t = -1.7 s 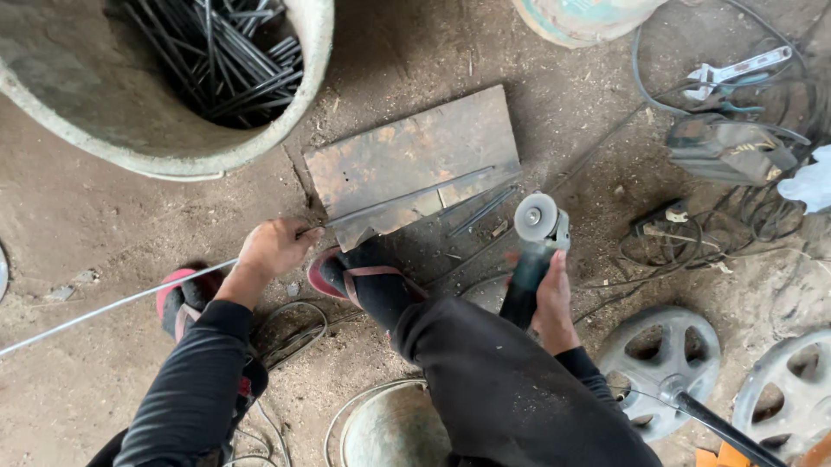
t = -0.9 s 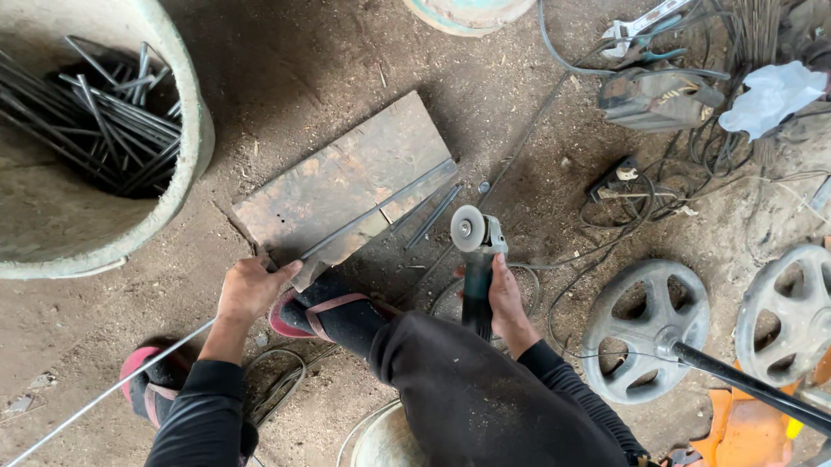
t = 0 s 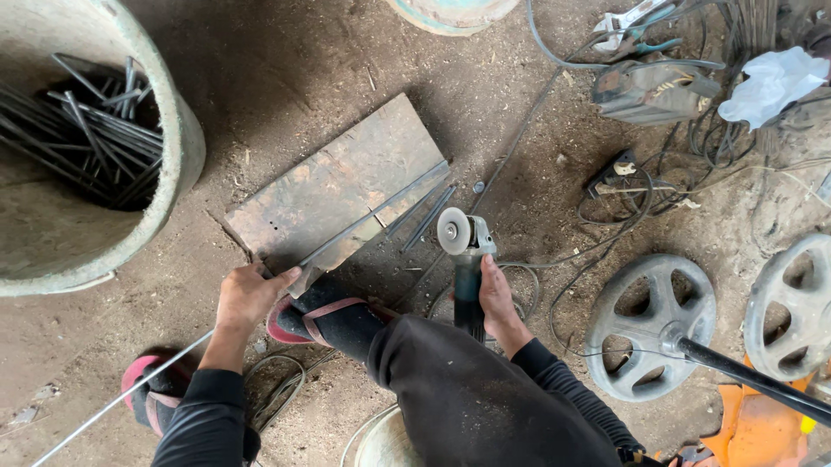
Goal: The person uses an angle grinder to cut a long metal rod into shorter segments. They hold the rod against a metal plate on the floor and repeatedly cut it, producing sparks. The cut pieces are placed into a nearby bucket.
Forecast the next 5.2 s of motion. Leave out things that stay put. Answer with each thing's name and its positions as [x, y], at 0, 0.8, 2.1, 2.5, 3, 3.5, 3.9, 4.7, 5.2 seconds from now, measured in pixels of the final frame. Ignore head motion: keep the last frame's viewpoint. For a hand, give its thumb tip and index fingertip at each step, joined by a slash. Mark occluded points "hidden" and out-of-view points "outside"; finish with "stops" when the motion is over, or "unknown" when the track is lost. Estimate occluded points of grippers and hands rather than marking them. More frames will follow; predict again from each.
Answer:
angle grinder: [467, 270] [433, 248] [426, 235] [425, 232] [429, 230] [444, 224] [459, 225] [475, 270] [471, 272]
long thin metal rod: [213, 332] [204, 332] [192, 336] [190, 338] [194, 336] [175, 347] [157, 362] [212, 329] [217, 332]
left hand: [301, 273]/[263, 283] [300, 268]/[276, 274] [301, 262]/[280, 269] [299, 264]/[277, 270] [300, 264]/[277, 266] [291, 276]/[271, 272] [241, 304]/[243, 310] [300, 276]/[269, 294] [306, 275]/[261, 271]
right hand: [491, 253]/[463, 263] [428, 234]/[428, 226] [419, 217]/[424, 214] [417, 213]/[422, 209] [422, 213]/[429, 209] [465, 198]/[434, 205] [484, 205]/[450, 198] [500, 256]/[470, 256] [495, 259]/[465, 263]

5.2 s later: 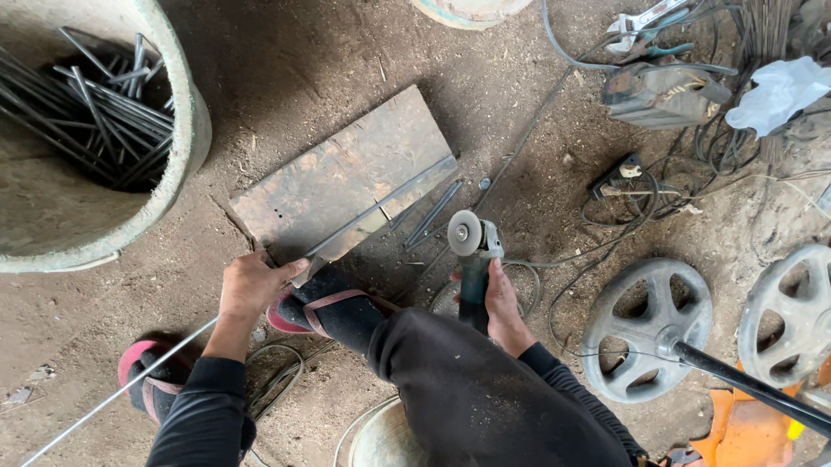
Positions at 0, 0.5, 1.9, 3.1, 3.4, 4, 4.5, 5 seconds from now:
angle grinder: [474, 269] [473, 269] [464, 265] [439, 243] [437, 241] [433, 227] stops
long thin metal rod: [217, 319] [214, 317] [222, 311] [215, 314] [212, 315] [199, 321] stops
left hand: [308, 265]/[263, 259] [308, 267]/[270, 270] [310, 264]/[273, 277] [313, 259]/[276, 263] [313, 256]/[277, 259] [310, 254]/[276, 251] [311, 252]/[280, 255] [313, 249]/[283, 254]
right hand: [500, 257]/[468, 260] [497, 257]/[467, 261] [487, 255]/[462, 266] [436, 229]/[436, 220] [430, 227]/[433, 217] [429, 209]/[430, 206] stops

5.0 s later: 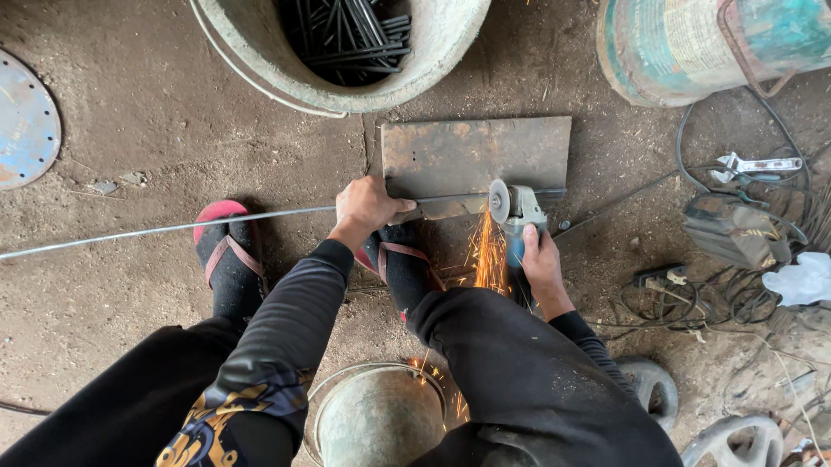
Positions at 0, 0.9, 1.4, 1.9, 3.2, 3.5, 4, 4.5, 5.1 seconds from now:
angle grinder: [519, 239] [529, 240] [550, 256] [539, 288] [532, 296] [531, 295] [531, 291] [526, 284] [513, 256]
long thin metal rod: [283, 213] [259, 211] [257, 217] [300, 213] stops
left hand: [414, 206]/[381, 196] [403, 213]/[370, 198] [352, 208]/[340, 219] [394, 202]/[364, 202] [380, 206]/[356, 215] [378, 206]/[357, 213] [379, 205]/[357, 212] [382, 206]/[362, 210] [392, 204]/[375, 205]
right hand: [528, 221]/[525, 222] [559, 225]/[526, 224] [584, 248]/[551, 233] [568, 291]/[538, 276] [562, 295]/[530, 285] [562, 293]/[529, 283] [560, 289]/[527, 280] [548, 280]/[527, 273] [519, 241]/[521, 233]

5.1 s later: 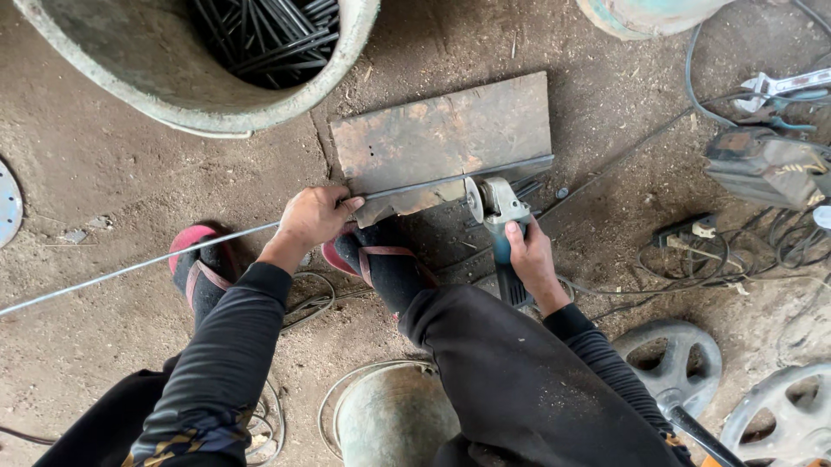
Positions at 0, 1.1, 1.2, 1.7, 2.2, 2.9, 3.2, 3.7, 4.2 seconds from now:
angle grinder: [504, 235] [505, 215] [504, 214] [505, 215] [507, 206] [506, 214] [528, 191] [545, 256] [542, 268]
long thin metal rod: [270, 226] [250, 228] [249, 228] [248, 227] [199, 240] [178, 245] [229, 232] [227, 236] [262, 229]
left hand: [362, 201]/[348, 203] [364, 196]/[351, 200] [365, 196]/[352, 203] [366, 195]/[352, 199] [364, 195]/[355, 194] [368, 190]/[359, 185] [280, 218]/[273, 228] [318, 209]/[310, 215] [348, 203]/[333, 216]
right hand: [506, 217]/[510, 207] [514, 195]/[508, 197] [513, 192]/[506, 194] [513, 195]/[507, 200] [514, 193]/[509, 199] [516, 202]/[500, 210] [571, 166]/[520, 154] [580, 247]/[546, 235] [575, 263]/[540, 250]

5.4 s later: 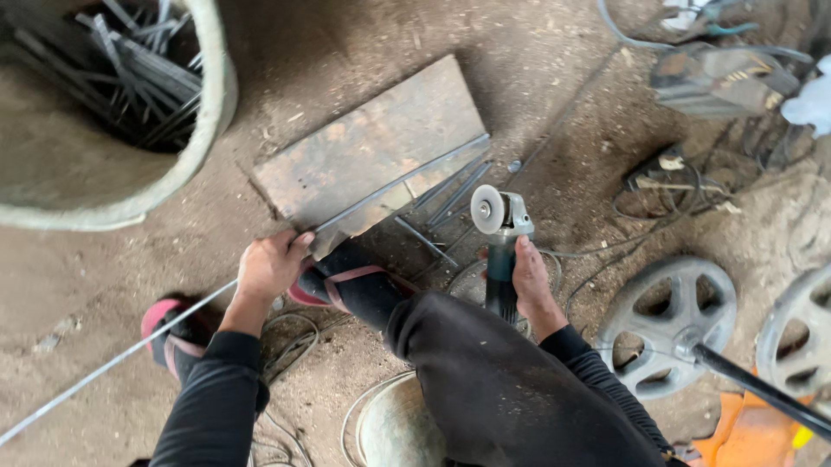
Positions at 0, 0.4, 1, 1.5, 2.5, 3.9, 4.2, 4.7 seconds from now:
angle grinder: [503, 248] [467, 231] [455, 223] [452, 201] [453, 210] [461, 167] [487, 199] [507, 247]
long thin metal rod: [236, 282] [235, 281] [231, 283] [197, 299] [219, 288] [201, 298] [194, 300] [225, 289]
left hand: [312, 234]/[297, 250] [313, 232]/[299, 247] [315, 229]/[305, 245] [314, 224]/[304, 236] [316, 227]/[306, 237] [256, 262]/[253, 276] [242, 275]/[238, 281] [306, 239]/[296, 259]
right hand: [525, 232]/[497, 232] [470, 208]/[463, 202] [450, 202]/[456, 190] [451, 181]/[453, 179] [447, 184]/[449, 178] [491, 134]/[445, 134] [510, 174]/[477, 167] [535, 236]/[503, 236]

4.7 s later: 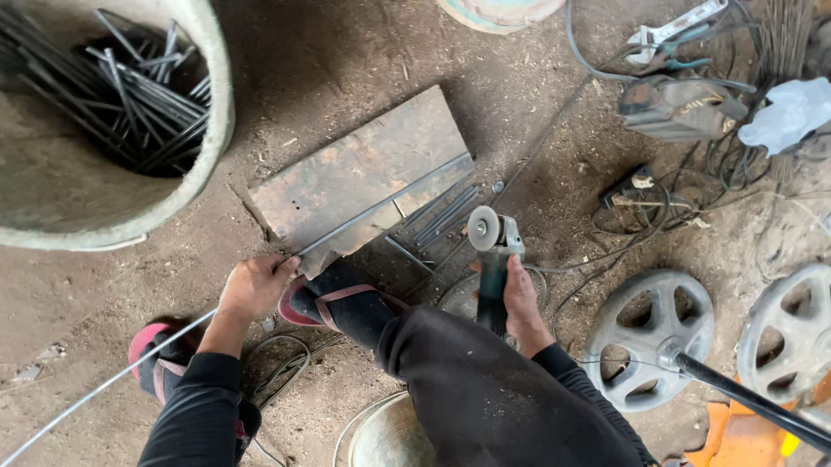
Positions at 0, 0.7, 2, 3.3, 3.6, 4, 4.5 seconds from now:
angle grinder: [493, 265] [491, 268] [448, 242] [440, 222] [438, 221] [441, 227] [443, 228]
long thin metal rod: [216, 311] [220, 311] [223, 306] [200, 315] [188, 323] [210, 313] [213, 310]
left hand: [298, 261]/[287, 281] [299, 260]/[293, 266] [300, 257]/[298, 263] stops
right hand: [519, 253]/[489, 254] [515, 251]/[484, 253] [442, 223]/[444, 217] [435, 200]/[437, 203] stops

